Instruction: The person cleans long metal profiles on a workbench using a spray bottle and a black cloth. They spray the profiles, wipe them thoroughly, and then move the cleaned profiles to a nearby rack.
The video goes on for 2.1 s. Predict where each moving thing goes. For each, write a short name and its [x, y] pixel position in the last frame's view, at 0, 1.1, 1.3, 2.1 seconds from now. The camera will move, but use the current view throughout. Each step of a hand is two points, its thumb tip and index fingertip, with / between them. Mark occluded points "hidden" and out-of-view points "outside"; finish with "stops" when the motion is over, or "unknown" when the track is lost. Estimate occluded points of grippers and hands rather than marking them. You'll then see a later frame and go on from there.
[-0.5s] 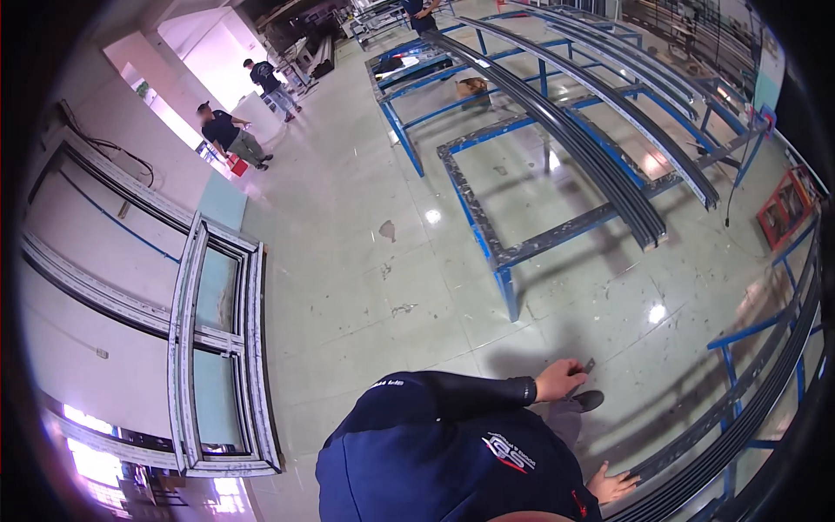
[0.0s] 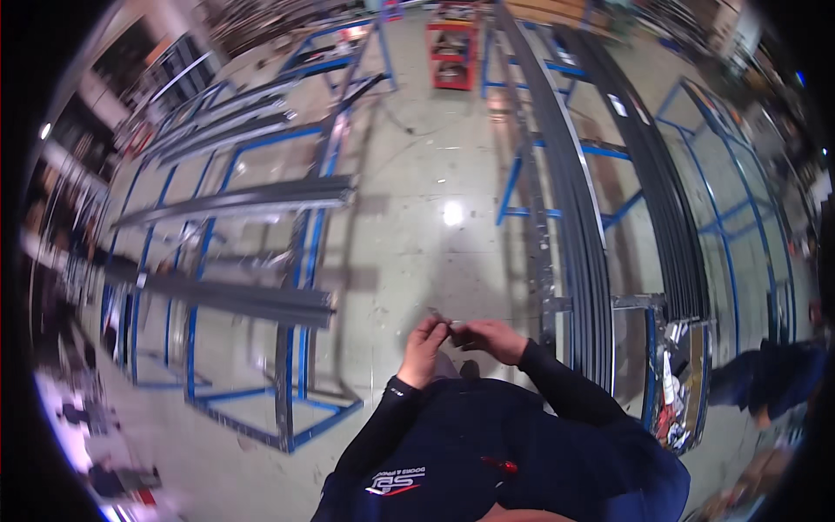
small metal bracket: [454, 326] [489, 58] [489, 30] [541, 40]
small metal bracket: [437, 317] [439, 82] [432, 67] [498, 0]
left hand: [445, 324]/[452, 320] [436, 73]/[440, 79] [432, 60]/[434, 65] [501, 2]/[501, 3]
right hand: [473, 324]/[459, 331] [493, 53]/[491, 55] [492, 29]/[491, 29] [543, 40]/[543, 41]

